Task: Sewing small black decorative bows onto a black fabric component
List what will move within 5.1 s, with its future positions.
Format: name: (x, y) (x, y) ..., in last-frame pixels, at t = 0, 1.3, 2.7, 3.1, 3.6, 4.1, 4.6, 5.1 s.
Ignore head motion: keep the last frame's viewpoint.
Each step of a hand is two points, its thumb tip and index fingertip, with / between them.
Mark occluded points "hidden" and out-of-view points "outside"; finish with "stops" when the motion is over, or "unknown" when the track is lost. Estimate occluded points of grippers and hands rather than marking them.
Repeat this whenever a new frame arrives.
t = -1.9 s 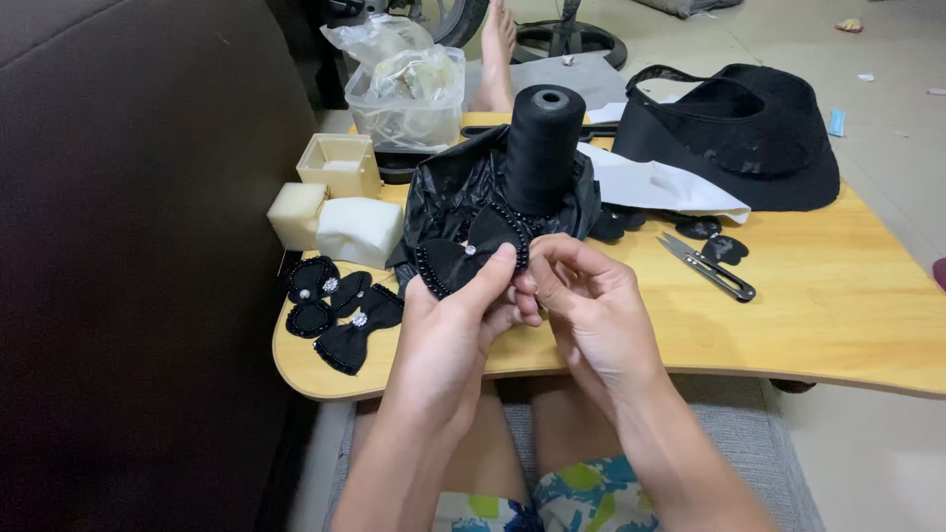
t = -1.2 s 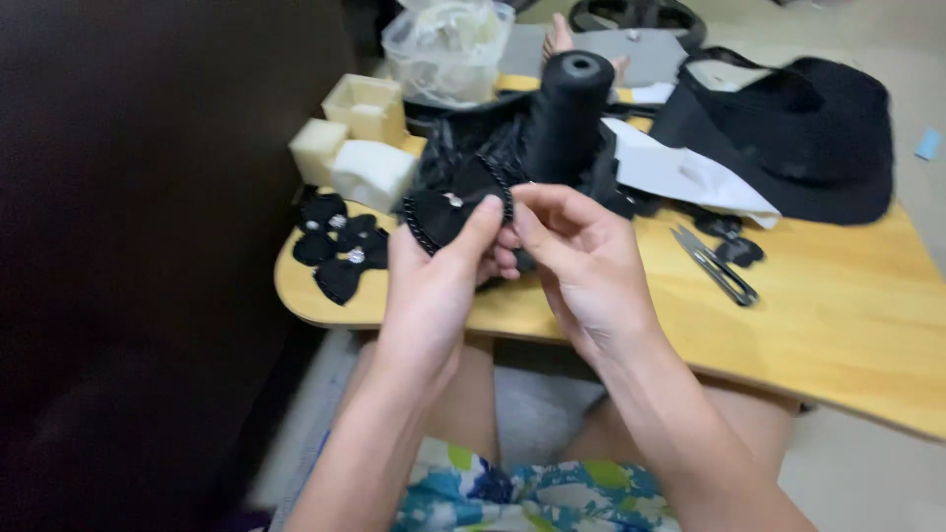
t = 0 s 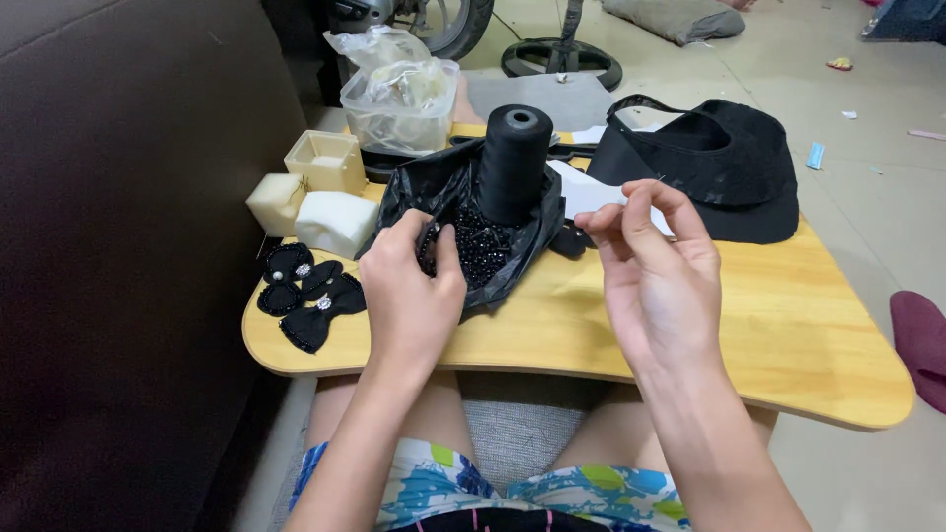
black beaded fabric bow: (432, 245) (466, 254) (442, 247) (454, 232) (483, 240) (487, 241) (496, 247) (518, 259)
threaded sewing needle: hidden hidden (774, 243) (673, 251) (536, 262) (537, 263) (538, 265) (550, 263)
left hand: (437, 231)/(442, 240) (489, 259)/(472, 286) (467, 239)/(447, 271) (490, 229)/(488, 248) (524, 240)/(517, 266) (529, 237)/(522, 265) (536, 251)/(529, 270) (539, 267)/(526, 289)
right hand: (638, 192)/(629, 186) (677, 202)/(664, 194) (813, 212)/(794, 213) (585, 242)/(570, 236) (546, 280)/(533, 279) (550, 279)/(535, 278) (543, 274)/(543, 272) (552, 267)/(554, 262)

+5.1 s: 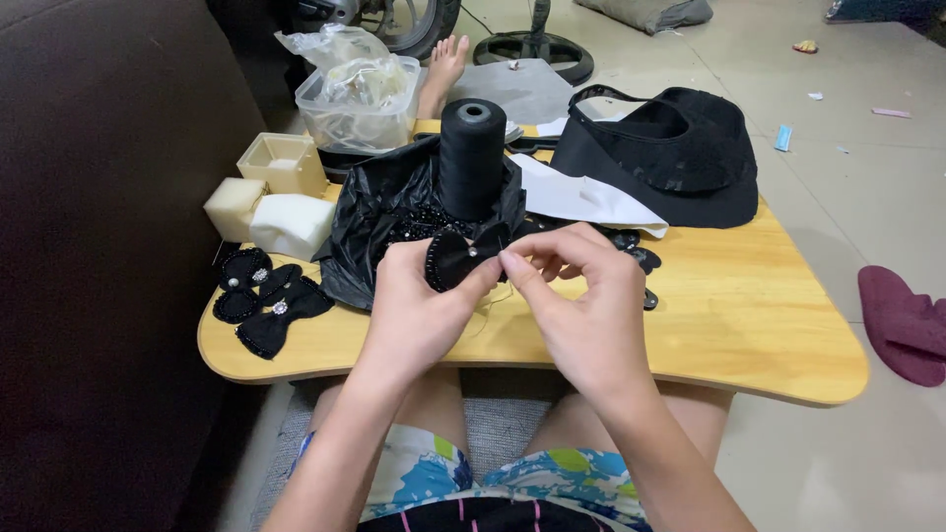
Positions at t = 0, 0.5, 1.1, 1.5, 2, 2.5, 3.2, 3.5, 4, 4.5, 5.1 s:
black beaded fabric bow: (471, 251) (480, 264) (484, 302) (487, 317) (484, 273) (500, 245) (526, 231) (567, 176) (605, 184) (603, 178) (602, 174)
threaded sewing needle: (500, 253) hidden hidden hidden hidden (528, 244) (718, 181) (702, 170) (680, 154) (704, 163) (761, 165)
left hand: (493, 258)/(480, 280) (502, 272)/(481, 294) (490, 316)/(469, 326) (502, 345)/(474, 347) (492, 295)/(484, 306) (522, 286)/(516, 300) (525, 250)/(523, 271) (580, 196)/(575, 208) (615, 205)/(611, 215) (616, 199)/(613, 212) (609, 196)/(609, 208)
right hand: (503, 257)/(504, 252) (520, 264)/(509, 273) (621, 154)/(619, 159) (651, 142)/(646, 150) (503, 276)/(499, 275) (520, 257)/(517, 259) (711, 193)/(702, 187) (717, 173)/(711, 168) (686, 164)/(676, 165) (706, 174)/(697, 172) (765, 176)/(760, 174)

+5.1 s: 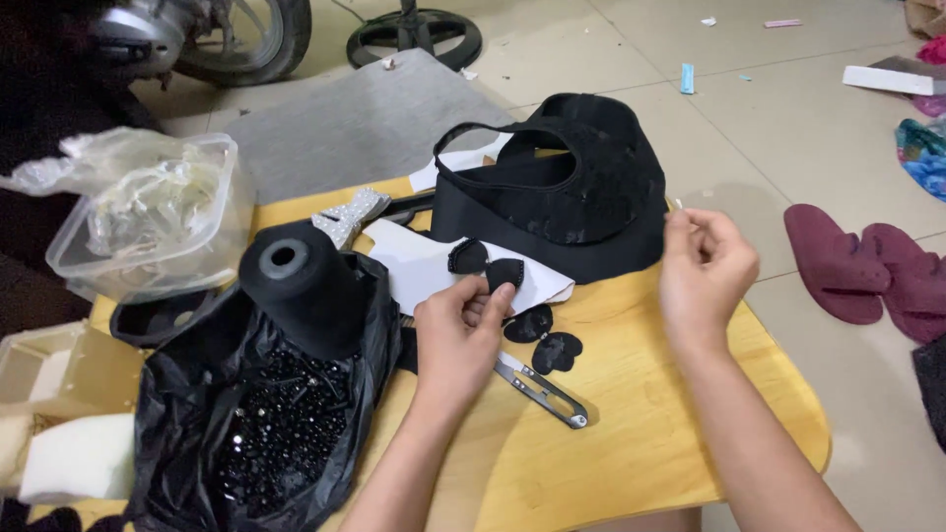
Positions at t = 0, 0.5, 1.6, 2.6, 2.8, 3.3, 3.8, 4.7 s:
threaded sewing needle: (670, 205) (637, 216) (596, 232) (708, 210) (712, 205) (531, 297) (262, 433) (316, 442)
left hand: (502, 289)/(506, 303) (502, 291)/(506, 301) (509, 294)/(505, 304) (509, 296)/(508, 308) (509, 297)/(500, 299) (444, 362)/(447, 356) (190, 475)/(199, 464) (231, 421)/(228, 425)
right hand: (677, 218)/(671, 217) (642, 233)/(632, 237) (604, 245)/(598, 254) (712, 220)/(709, 221) (716, 218)/(712, 221) (579, 269)/(572, 271) (281, 426)/(264, 432) (341, 454)/(328, 448)

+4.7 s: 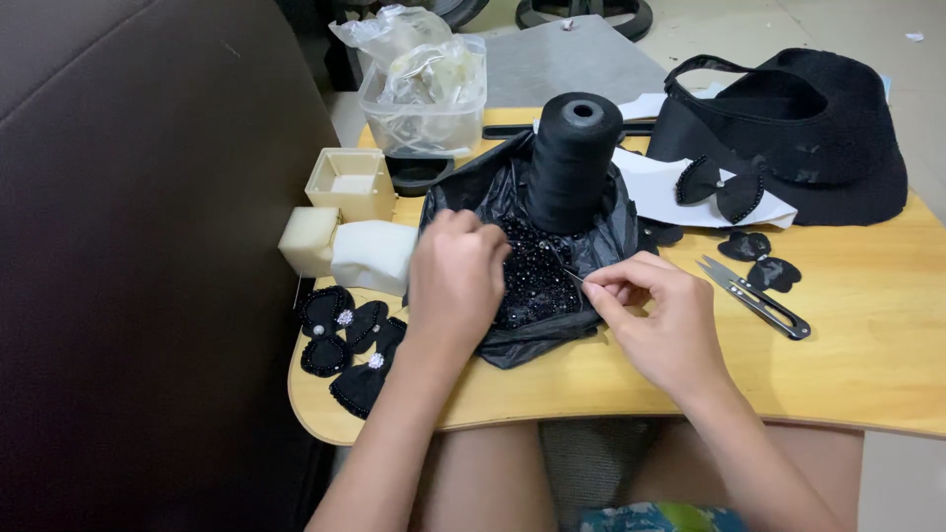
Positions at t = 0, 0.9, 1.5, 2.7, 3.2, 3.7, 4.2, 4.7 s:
threaded sewing needle: (573, 276) (567, 301) (559, 298) (561, 276) (559, 308) (555, 306) (550, 305) (563, 289)
left hand: (503, 246)/(499, 249) (510, 265)/(514, 266) stops
right hand: (592, 293)/(586, 282) (586, 313)/(573, 304) (582, 313)/(569, 302) (585, 289)/(573, 283) (581, 320)/(567, 313) (578, 320)/(566, 315) (573, 317)/(559, 310) (573, 296)/(573, 281)

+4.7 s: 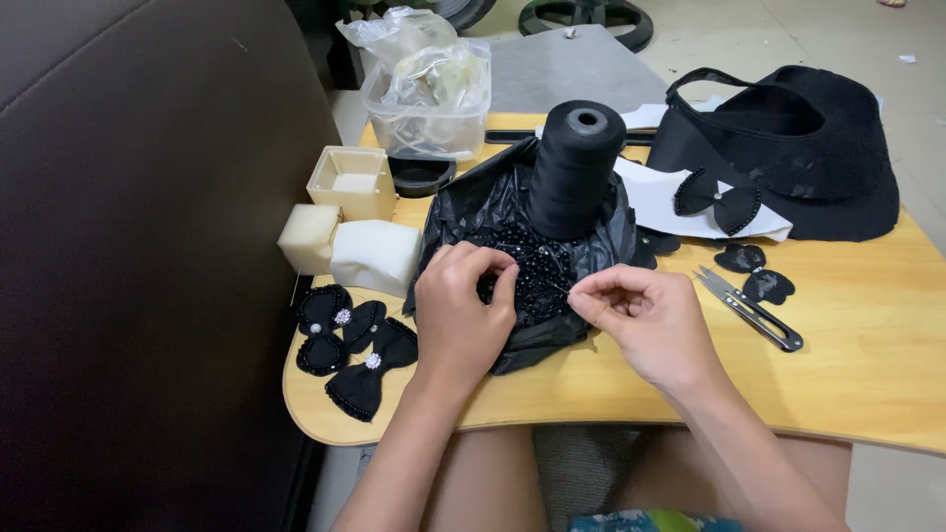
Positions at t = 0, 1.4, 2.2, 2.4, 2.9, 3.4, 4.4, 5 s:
threaded sewing needle: (562, 294) (552, 315) (551, 312) (558, 299) (553, 314) (555, 314) (549, 302) (551, 298)
left hand: (509, 270)/(513, 270) (520, 286)/(525, 286) (519, 283)/(525, 287) (517, 282)/(523, 286) (517, 282)/(523, 285) (518, 283)/(524, 285) (507, 274)/(515, 280) (502, 270)/(512, 275)
right hand: (571, 301)/(572, 287) (577, 324)/(566, 321) (572, 325)/(563, 314) (573, 314)/(563, 285) (576, 325)/(564, 316) (581, 323)/(565, 317) (568, 308)/(548, 301) (574, 309)/(564, 304)

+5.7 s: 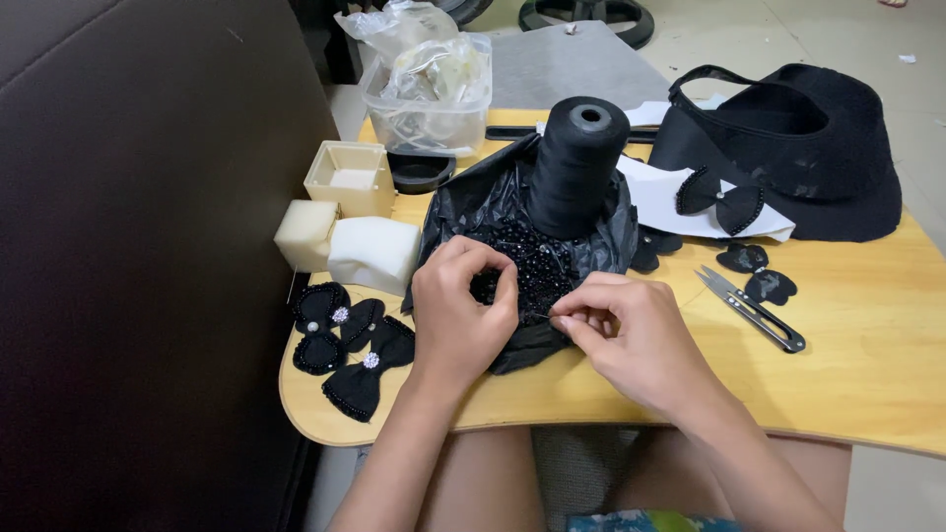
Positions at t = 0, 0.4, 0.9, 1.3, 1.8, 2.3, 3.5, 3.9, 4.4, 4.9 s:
black beaded fabric bow: (718, 199) (718, 199) (718, 199) (718, 199) (718, 199) (718, 199) (598, 297) (571, 298) (570, 296) (582, 293)
threaded sewing needle: (542, 316) (550, 314) (547, 314) (549, 315) (559, 295) (673, 257) outside (816, 217) (635, 248) (650, 241)
left hand: (503, 268)/(513, 274) (504, 269)/(512, 274) (504, 269)/(512, 272) (505, 270)/(513, 275) (506, 265)/(515, 267) (674, 253)/(684, 245) (682, 216)/(670, 240) (630, 237)/(628, 252) (639, 264)/(638, 278) (620, 288)/(623, 264)
right hand: (569, 322)/(552, 320) (576, 320)/(559, 318) (575, 321)/(557, 319) (577, 319)/(557, 318) (568, 304)/(567, 286) (672, 266)/(667, 258) outside (872, 194)/(862, 196) (634, 254)/(617, 272) (651, 236)/(644, 255)

